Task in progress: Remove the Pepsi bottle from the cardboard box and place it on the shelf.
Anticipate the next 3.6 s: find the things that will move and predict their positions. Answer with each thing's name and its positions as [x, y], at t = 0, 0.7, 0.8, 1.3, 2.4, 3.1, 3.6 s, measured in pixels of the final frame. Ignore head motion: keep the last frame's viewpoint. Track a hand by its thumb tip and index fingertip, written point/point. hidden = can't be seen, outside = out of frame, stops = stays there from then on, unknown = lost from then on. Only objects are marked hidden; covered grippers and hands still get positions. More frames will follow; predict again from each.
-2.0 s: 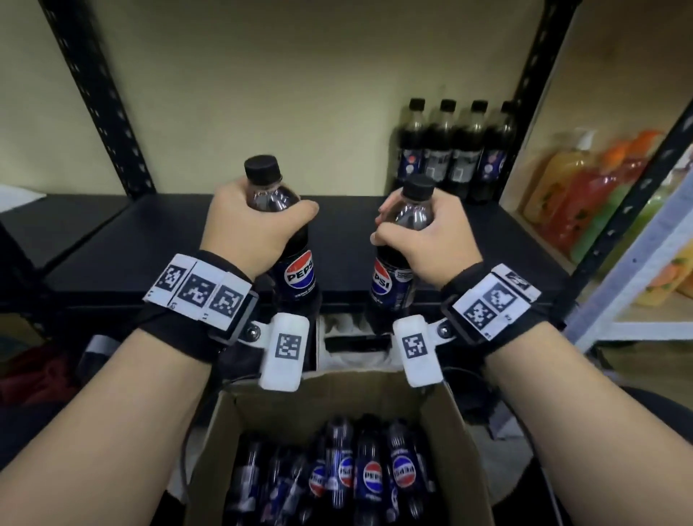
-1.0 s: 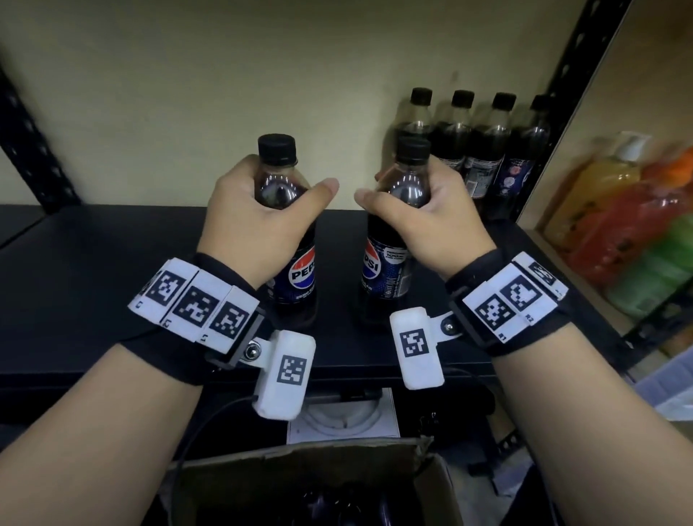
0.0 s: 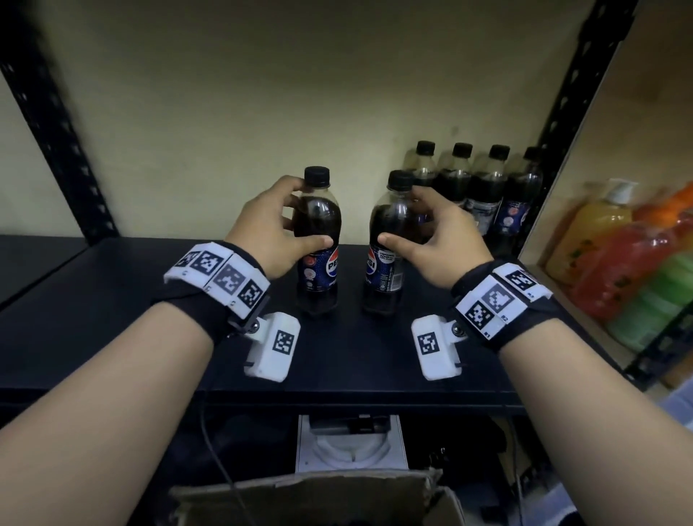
Pepsi bottle with black cap: [317, 241] [340, 199] [340, 196] [344, 193] [347, 199] stops
Pepsi bottle with black cap: [388, 244] [383, 202] [382, 201] [381, 195] [380, 200] stops
left hand: [332, 239]/[314, 187] [356, 197]/[336, 161] [355, 194]/[333, 160] [366, 190]/[337, 158] [329, 204]/[313, 159] [309, 367]/[301, 325] outside
right hand: [380, 235]/[405, 186] [377, 202]/[395, 166] [376, 199]/[394, 165] [376, 195]/[396, 164] [380, 216]/[396, 181] [374, 393]/[390, 336] outside

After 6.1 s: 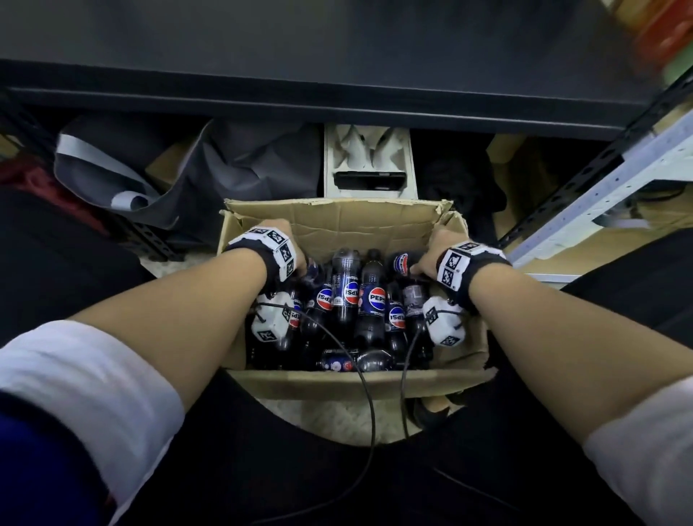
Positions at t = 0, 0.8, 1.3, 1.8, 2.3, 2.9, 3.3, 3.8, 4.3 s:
Pepsi bottle with black cap: [305, 284] [308, 266] [312, 263] [318, 190] outside outside outside outside outside
Pepsi bottle with black cap: [405, 265] [378, 281] [375, 289] [394, 206] outside outside outside outside outside
left hand: [302, 273]/[285, 260] [327, 250]/[310, 233] [333, 255]/[320, 241] [345, 181]/[331, 164] outside outside outside outside outside
right hand: [412, 267]/[438, 239] [362, 253]/[392, 241] [363, 290]/[370, 264] [363, 197]/[378, 189] outside outside outside outside outside

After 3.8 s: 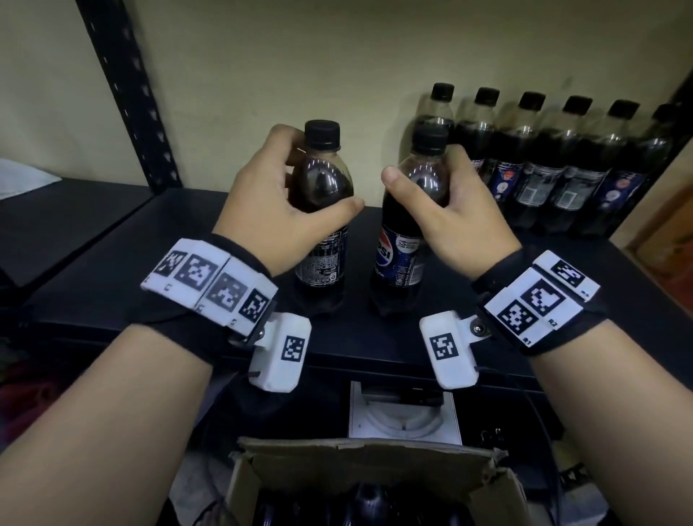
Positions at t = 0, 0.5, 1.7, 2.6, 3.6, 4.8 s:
Pepsi bottle with black cap: [322, 217] [322, 219] [345, 158] [346, 145] [346, 156] [346, 156]
Pepsi bottle with black cap: [409, 220] [403, 222] [386, 167] [389, 148] [383, 161] [383, 161]
left hand: [362, 196]/[323, 150] [334, 233]/[314, 154] [354, 154]/[340, 106] [361, 152]/[343, 96] [358, 186]/[333, 134] [400, 465]/[381, 435]
right hand: [386, 174]/[410, 165] [397, 232]/[425, 153] [379, 167]/[400, 114] [379, 150]/[406, 102] [429, 200]/[438, 165] [430, 469]/[440, 450]

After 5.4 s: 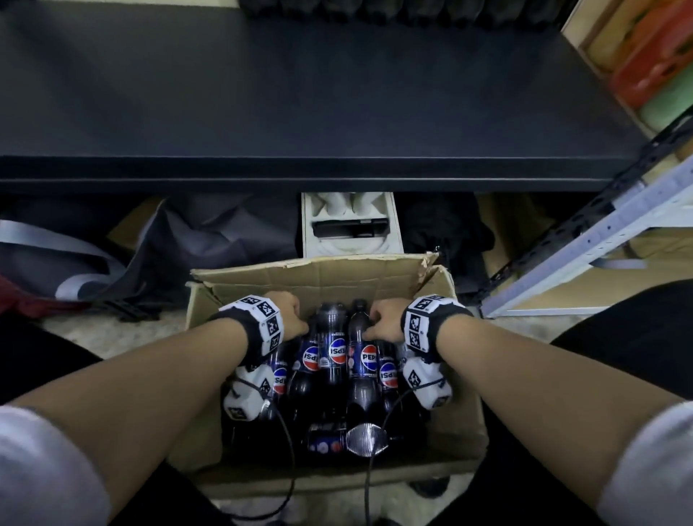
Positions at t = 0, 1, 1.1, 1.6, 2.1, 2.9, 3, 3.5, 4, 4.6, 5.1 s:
Pepsi bottle with black cap: [334, 349] [335, 348] [328, 355] [314, 369] [303, 359] [316, 351] [314, 352] [295, 364] [211, 300] hidden outside
Pepsi bottle with black cap: [364, 359] [364, 356] [362, 356] [361, 355] [357, 355] [358, 350] [360, 351] [354, 353] [347, 293] outside outside
left hand: [305, 330]/[294, 324] [340, 329]/[318, 312] [328, 338]/[314, 319] [290, 368]/[286, 342] [282, 368]/[265, 353] [334, 350]/[312, 319] [331, 345]/[307, 317] [314, 348]/[304, 313] [275, 245]/[253, 223] outside outside
right hand: [360, 337]/[376, 328] [345, 346]/[369, 320] [344, 346]/[369, 316] [347, 344]/[370, 322] [346, 346]/[362, 324] [340, 343]/[371, 321] [343, 340]/[373, 320] [333, 331]/[357, 302] [315, 216]/[346, 210] outside outside

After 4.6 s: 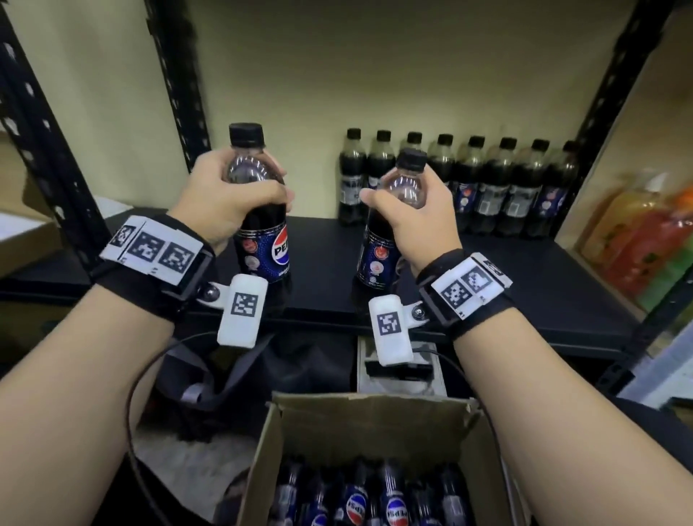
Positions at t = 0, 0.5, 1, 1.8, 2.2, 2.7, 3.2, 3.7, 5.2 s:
Pepsi bottle with black cap: [258, 212] [282, 192] [282, 198] [294, 202] [298, 195] [297, 180] [295, 174] [295, 170] [306, 173]
Pepsi bottle with black cap: [390, 226] [344, 198] [339, 199] [339, 202] [331, 196] [325, 181] [320, 174] [320, 171] [331, 174]
left hand: [291, 196]/[279, 177] [309, 176]/[294, 164] [302, 188]/[290, 180] [302, 213]/[289, 166] [306, 202]/[292, 160] [304, 187]/[294, 152] [303, 185]/[290, 147] [301, 179]/[287, 142] [318, 242]/[297, 218]
right hand: [365, 195]/[385, 187] [325, 169]/[340, 168] [321, 173]/[334, 172] [331, 207]/[349, 162] [329, 198]/[344, 158] [323, 185]/[335, 149] [321, 185]/[331, 148] [321, 180]/[332, 142] [390, 244]/[403, 214]

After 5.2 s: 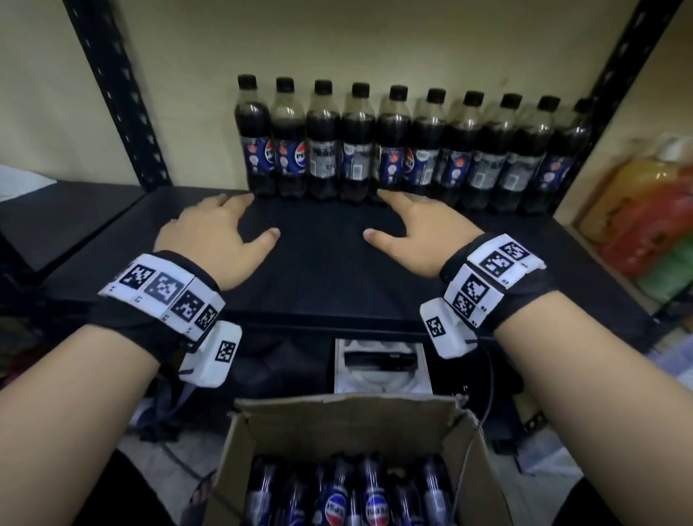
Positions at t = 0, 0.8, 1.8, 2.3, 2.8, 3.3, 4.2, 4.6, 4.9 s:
Pepsi bottle with black cap: [335, 497] [335, 497] [335, 497] [335, 510] [337, 507] [332, 515] outside [326, 512] [331, 511]
Pepsi bottle with black cap: [406, 504] [406, 504] outside outside outside outside [407, 510] outside outside
left hand: [275, 229]/[250, 196] [336, 432]/[318, 419] [325, 507]/[304, 513] [355, 498]/[327, 453] [348, 491]/[314, 449] [352, 510]/[334, 462] outside outside/[326, 490] outside/[328, 523]
right hand: [367, 231]/[383, 190] [372, 434]/[370, 397] outside outside outside [388, 521]/[394, 494] [369, 495]/[395, 477] [373, 519]/[399, 484] outside/[400, 488]

